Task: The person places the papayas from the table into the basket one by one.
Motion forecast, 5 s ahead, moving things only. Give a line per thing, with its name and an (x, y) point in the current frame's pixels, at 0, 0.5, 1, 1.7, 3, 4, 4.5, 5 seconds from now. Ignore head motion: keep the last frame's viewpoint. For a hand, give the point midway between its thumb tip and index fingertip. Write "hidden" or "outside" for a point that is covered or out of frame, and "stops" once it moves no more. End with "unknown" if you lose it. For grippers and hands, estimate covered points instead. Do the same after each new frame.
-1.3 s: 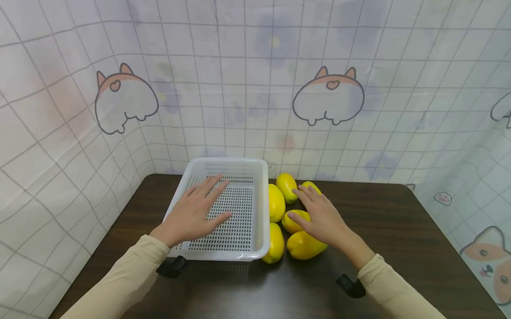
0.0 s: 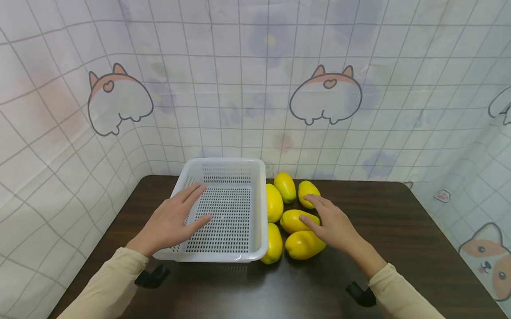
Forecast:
left hand: (209, 200) (203, 201) (197, 203) (191, 205) (172, 206) (169, 209) stops
right hand: (299, 205) (303, 207) (307, 208) (311, 212) (312, 225) (310, 236) (305, 240) (306, 238)

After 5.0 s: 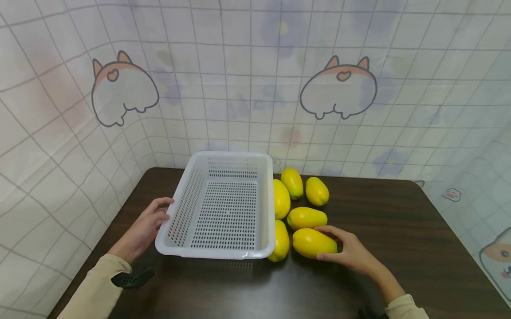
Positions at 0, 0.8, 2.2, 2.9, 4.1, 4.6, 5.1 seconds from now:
yellow papaya: (315, 244) (312, 225) (287, 206) (270, 203) (248, 209) (245, 215) (239, 218)
right hand: (313, 237) (314, 221) (289, 203) (271, 200) (251, 203) (246, 206) (241, 209)

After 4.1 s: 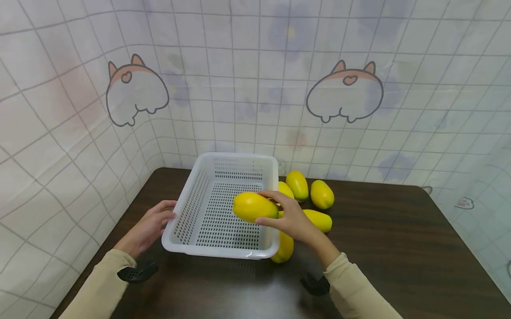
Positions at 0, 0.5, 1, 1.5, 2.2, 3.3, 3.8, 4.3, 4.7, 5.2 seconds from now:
yellow papaya: (255, 208) (254, 216) (248, 218) (244, 220) (241, 196) stops
right hand: (256, 204) (252, 207) (247, 209) (243, 212) (241, 212) (253, 208) (259, 205) (266, 205) (269, 206) (273, 205)

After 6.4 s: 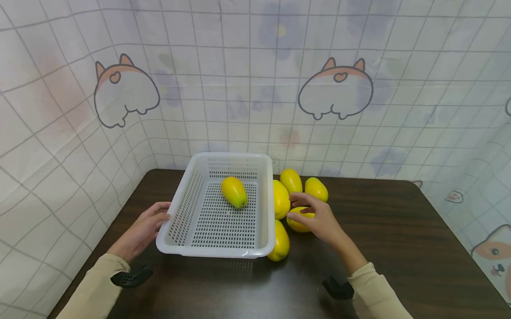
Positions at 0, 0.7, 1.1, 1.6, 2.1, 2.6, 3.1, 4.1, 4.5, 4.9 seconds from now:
right hand: (287, 203) (296, 204) (301, 204) (305, 204) stops

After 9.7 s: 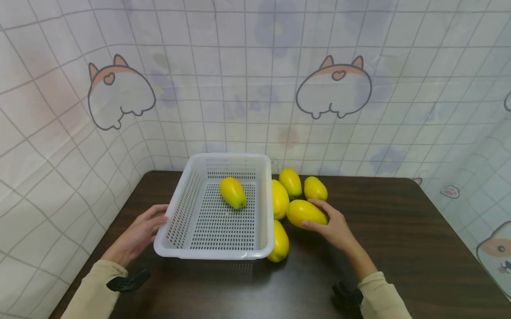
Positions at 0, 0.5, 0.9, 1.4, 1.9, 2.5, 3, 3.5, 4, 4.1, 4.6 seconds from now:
yellow papaya: (307, 214) (306, 213) (303, 212) (301, 212) (298, 211) (294, 211) (292, 210) (291, 209) (288, 207) (287, 207) (284, 206)
right hand: (304, 208) (302, 207) (300, 206) (298, 206) (295, 206) (292, 206) (290, 204) (288, 203) (285, 202) stops

